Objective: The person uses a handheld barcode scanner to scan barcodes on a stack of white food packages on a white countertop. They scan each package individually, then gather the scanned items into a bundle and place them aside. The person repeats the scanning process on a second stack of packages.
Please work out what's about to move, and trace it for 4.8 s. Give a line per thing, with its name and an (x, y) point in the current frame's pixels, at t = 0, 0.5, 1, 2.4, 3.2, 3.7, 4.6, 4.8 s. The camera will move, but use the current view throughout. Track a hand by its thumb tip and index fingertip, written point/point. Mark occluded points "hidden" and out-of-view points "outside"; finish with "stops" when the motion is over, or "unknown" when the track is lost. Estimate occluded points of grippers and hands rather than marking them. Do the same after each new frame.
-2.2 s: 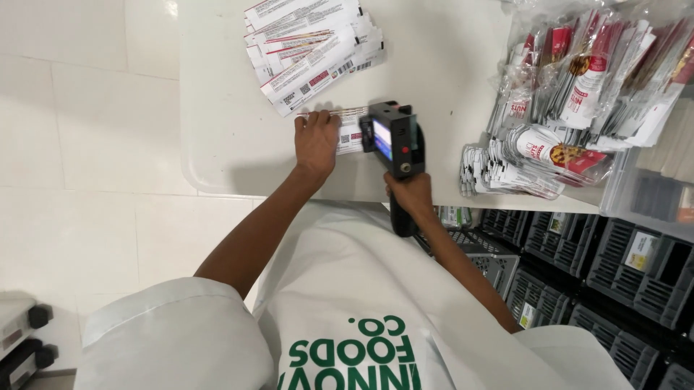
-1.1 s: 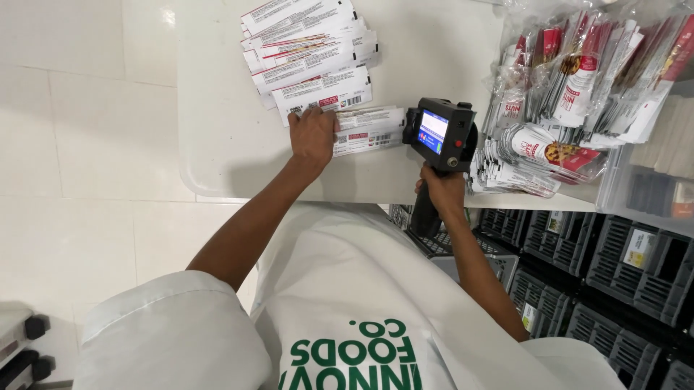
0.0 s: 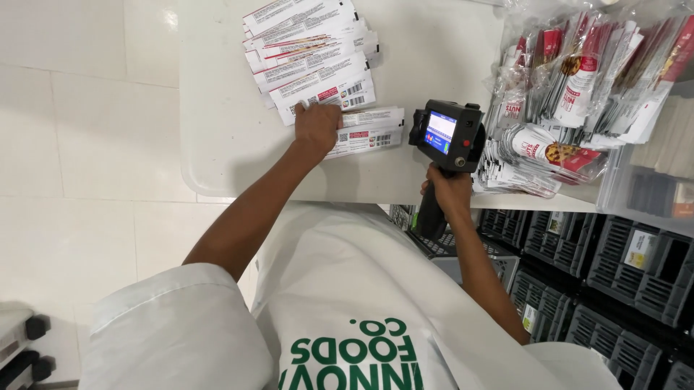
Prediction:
black handheld scanner: (449, 136) (386, 145) (397, 143) (389, 141) (398, 143) (432, 139) (390, 140) (401, 138)
white food packet: (356, 131) (318, 88) hidden hidden hidden hidden hidden hidden
white food packet: hidden hidden hidden hidden (347, 140) (351, 126) hidden hidden
left hand: (330, 132)/(334, 128) (331, 141)/(330, 127) (327, 134)/(325, 114) (330, 137)/(327, 119) (307, 99)/(317, 78) (326, 136)/(328, 134) (330, 144)/(328, 123) (327, 144)/(328, 132)
right hand: (426, 171)/(426, 176) (378, 182)/(382, 190) (383, 180)/(387, 189) (382, 177)/(384, 186) (390, 184)/(390, 194) (410, 174)/(408, 183) (381, 178)/(386, 184) (392, 175)/(396, 183)

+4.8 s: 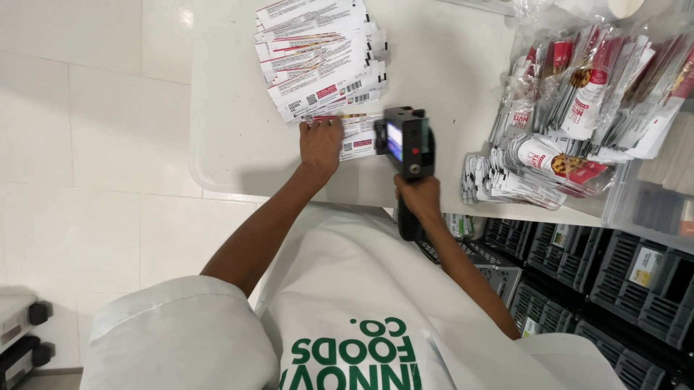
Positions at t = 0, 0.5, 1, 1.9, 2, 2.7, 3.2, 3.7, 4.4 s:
black handheld scanner: (407, 143) (390, 146) (398, 147) (421, 143) (431, 145) (449, 145) (396, 148) (389, 148) (396, 147)
white food packet: (356, 139) (328, 93) hidden hidden hidden hidden hidden hidden hidden
white food packet: hidden hidden hidden (358, 137) (353, 117) (328, 99) hidden hidden hidden
white food packet: hidden hidden hidden hidden (357, 146) (364, 136) (329, 96) hidden hidden
left hand: (333, 145)/(335, 134) (336, 141)/(335, 124) (341, 138)/(336, 116) (335, 145)/(336, 137) (328, 130)/(326, 123) (335, 138)/(336, 135) (334, 140)/(336, 131) (333, 140)/(337, 126) (335, 141)/(334, 125)
right hand: (395, 179)/(399, 187) (384, 183)/(386, 191) (388, 184)/(392, 194) (406, 178)/(405, 188) (410, 179)/(410, 188) (422, 179)/(422, 185) (386, 183)/(391, 190) (380, 185)/(383, 193) (385, 182)/(391, 192)

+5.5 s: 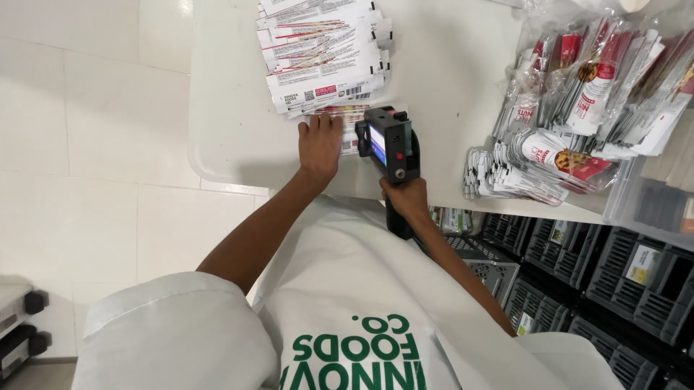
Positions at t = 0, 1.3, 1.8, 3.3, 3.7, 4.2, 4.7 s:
black handheld scanner: (389, 145) (391, 143) (394, 144) (429, 141) (394, 140) (396, 143) (429, 136)
white food packet: hidden hidden hidden (357, 131) (321, 97) hidden hidden
left hand: (333, 131)/(335, 128) (332, 142)/(333, 127) (337, 140)/(337, 124) (333, 140)/(335, 135) (333, 134)/(336, 125) (337, 141)/(337, 127) (352, 148)/(350, 140)
right hand: (380, 182)/(386, 190) (382, 178)/(386, 188) (384, 181)/(386, 190) (405, 174)/(408, 183) (386, 176)/(389, 184) (387, 180)/(390, 188) (405, 171)/(409, 181)

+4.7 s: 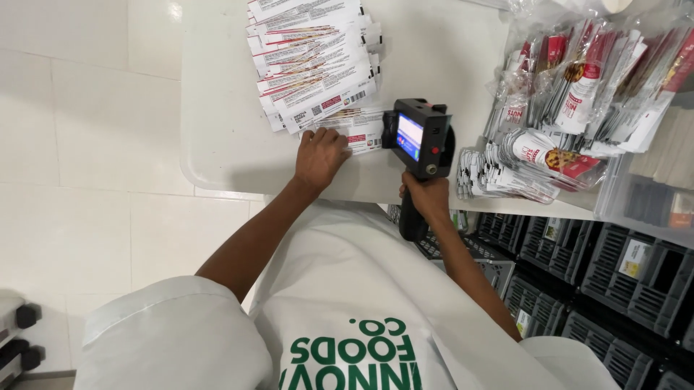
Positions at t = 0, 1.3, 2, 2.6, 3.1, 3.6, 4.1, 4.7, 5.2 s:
black handheld scanner: (421, 139) (387, 144) (385, 143) (386, 143) (428, 140) (426, 138) (409, 141) (412, 138) (395, 141)
white food packet: hidden hidden hidden (343, 140) (344, 110) (321, 94) hidden hidden hidden
white food packet: hidden hidden hidden hidden (351, 140) (352, 125) (323, 94) hidden hidden
left hand: (344, 152)/(342, 144) (333, 135)/(326, 122) (329, 140)/(328, 131) (329, 144)/(328, 131) (313, 124)/(316, 119) (331, 138)/(331, 134) (329, 144)/(332, 137) (328, 143)/(329, 134) (326, 139)/(329, 136)
right hand: (398, 173)/(402, 183) (378, 180)/(382, 189) (377, 178)/(382, 189) (378, 179)/(383, 188) (408, 175)/(408, 183) (404, 172)/(407, 181) (398, 176)/(401, 187) (398, 174)/(400, 185) (387, 175)/(394, 184)

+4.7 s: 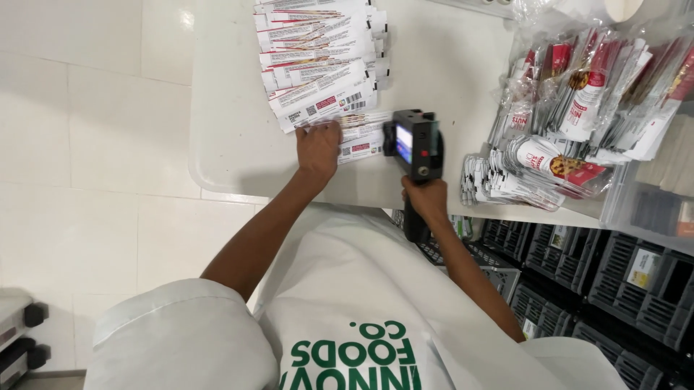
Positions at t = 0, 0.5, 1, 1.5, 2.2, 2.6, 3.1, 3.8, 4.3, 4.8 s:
black handheld scanner: (415, 145) (399, 147) (389, 150) (392, 146) (392, 148) (408, 144) (427, 145) (404, 148) (427, 146) (429, 142)
white food packet: hidden hidden hidden hidden (351, 147) (332, 99) (323, 86) hidden hidden hidden
white food packet: hidden hidden hidden hidden hidden (352, 144) (344, 111) (314, 91) hidden hidden
white food packet: hidden hidden hidden hidden hidden hidden hidden (350, 145) (345, 111) (320, 98)
left hand: (333, 148)/(334, 140) (331, 145)/(334, 142) (334, 151)/(334, 136) (332, 145)/(333, 127) (332, 150)/(334, 137) (324, 131)/(325, 116) (315, 128)/(317, 115) (324, 136)/(323, 117) (316, 126)/(317, 114) (333, 147)/(332, 138)
right hand: (401, 180)/(404, 191) (391, 181)/(397, 190) (383, 184)/(388, 194) (384, 181)/(388, 192) (385, 182)/(390, 193) (396, 181)/(398, 193) (410, 179)/(410, 190) (393, 184)/(397, 193) (408, 181)/(409, 191) (409, 177)/(412, 187)

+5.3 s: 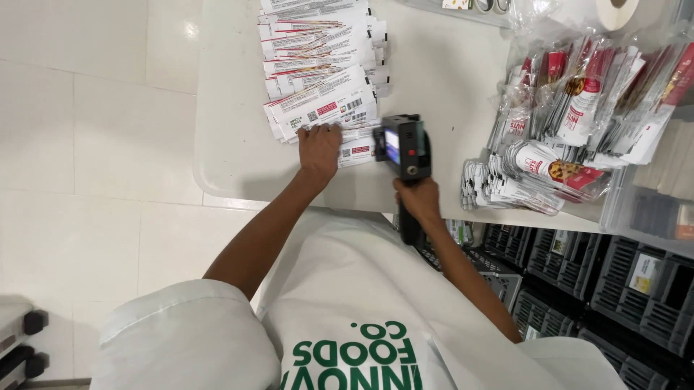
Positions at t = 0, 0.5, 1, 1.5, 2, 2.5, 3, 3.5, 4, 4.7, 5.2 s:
black handheld scanner: (404, 147) (415, 149) (417, 147) (393, 151) (388, 150) (405, 148) (427, 146) (423, 146) (414, 147) (426, 141) (402, 145)
fanned pile of white packets: (323, 65) (322, 46) (322, 56) stops
white food packet: (356, 147) (334, 83) (335, 98) hidden hidden hidden hidden hidden hidden hidden hidden
white food packet: hidden (353, 147) (356, 147) (311, 98) hidden hidden hidden hidden hidden hidden hidden
white food packet: hidden hidden hidden hidden hidden (353, 149) (345, 120) (316, 108) hidden hidden hidden
white food packet: hidden hidden hidden hidden hidden hidden (355, 151) (354, 142) (317, 112) hidden hidden
white food packet: hidden hidden hidden hidden hidden hidden hidden hidden hidden (356, 141) (333, 107)
left hand: (331, 153)/(334, 143) (298, 82)/(307, 69) (333, 155)/(337, 148) (331, 155)/(335, 147) (330, 153)/(331, 134) (330, 141)/(328, 120) (319, 133)/(322, 122) (332, 149)/(332, 143) (330, 156)/(333, 151) (330, 147)/(334, 138) (329, 153)/(334, 148)
right hand: (394, 182)/(399, 190) (403, 188)/(401, 191) (405, 183)/(408, 190) (387, 187)/(392, 196) (381, 185)/(387, 192) (394, 184)/(398, 191) (409, 182)/(409, 190) (407, 182)/(408, 192) (402, 182)/(406, 189) (402, 177)/(411, 184) (395, 181)/(402, 188)

